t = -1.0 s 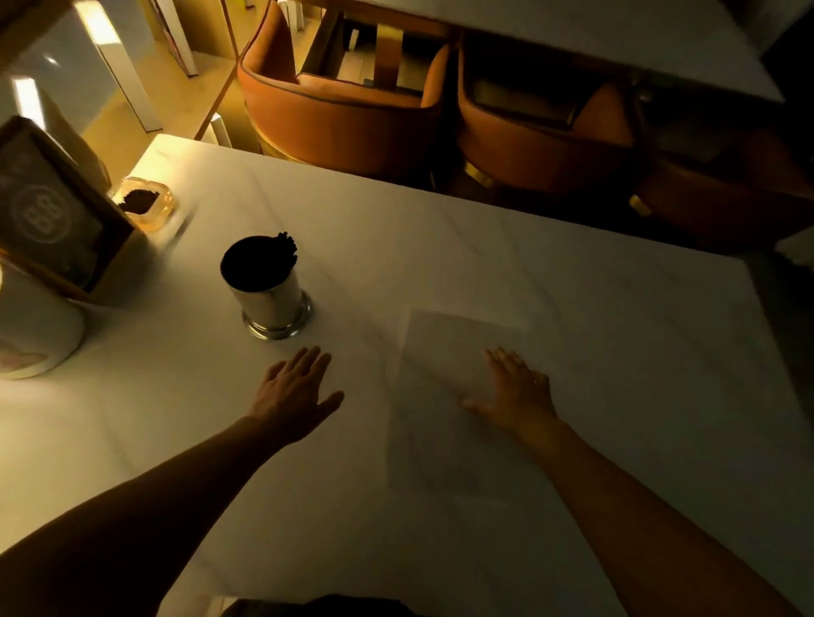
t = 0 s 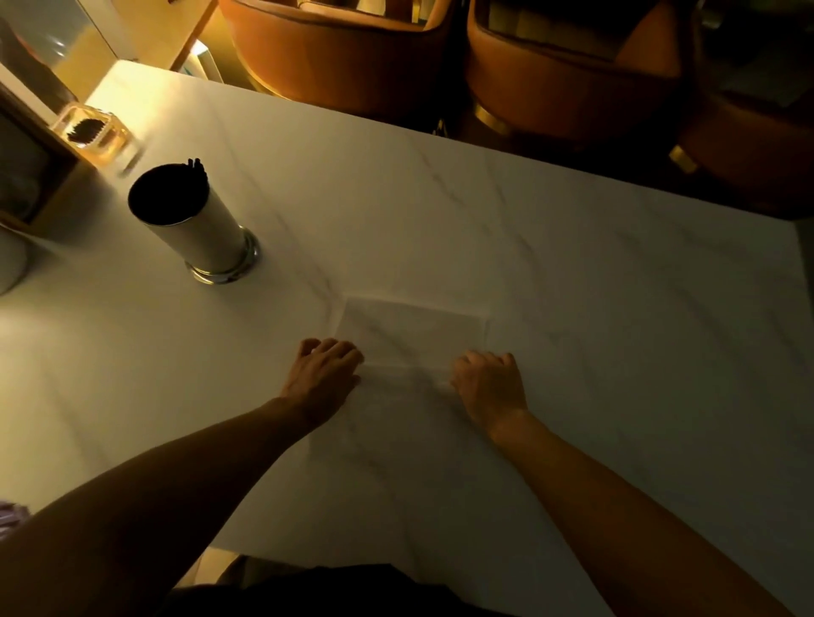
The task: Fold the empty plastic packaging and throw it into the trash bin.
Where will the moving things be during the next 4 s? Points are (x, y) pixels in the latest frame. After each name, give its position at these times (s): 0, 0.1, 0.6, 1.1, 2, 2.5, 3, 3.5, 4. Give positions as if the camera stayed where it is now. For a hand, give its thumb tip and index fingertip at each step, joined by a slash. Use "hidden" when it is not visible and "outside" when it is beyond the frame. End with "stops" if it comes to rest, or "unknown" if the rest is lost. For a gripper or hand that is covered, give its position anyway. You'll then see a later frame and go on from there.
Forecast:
clear plastic packaging: (404, 388) (401, 394) (382, 405) (373, 391) (373, 453) (362, 466) (353, 508) outside outside
left hand: (358, 376)/(362, 362) (348, 375)/(348, 375) (317, 362)/(323, 355) (298, 334)/(309, 339) (303, 429)/(316, 399) (297, 477)/(318, 425) (288, 474)/(319, 431) (356, 541)/(395, 494) (385, 570)/(423, 519)
right hand: (459, 379)/(462, 379) (461, 381)/(466, 388) (458, 377)/(469, 390) (471, 366)/(470, 365) (434, 460)/(441, 416) (430, 457)/(443, 420) (423, 535)/(429, 535) outside outside

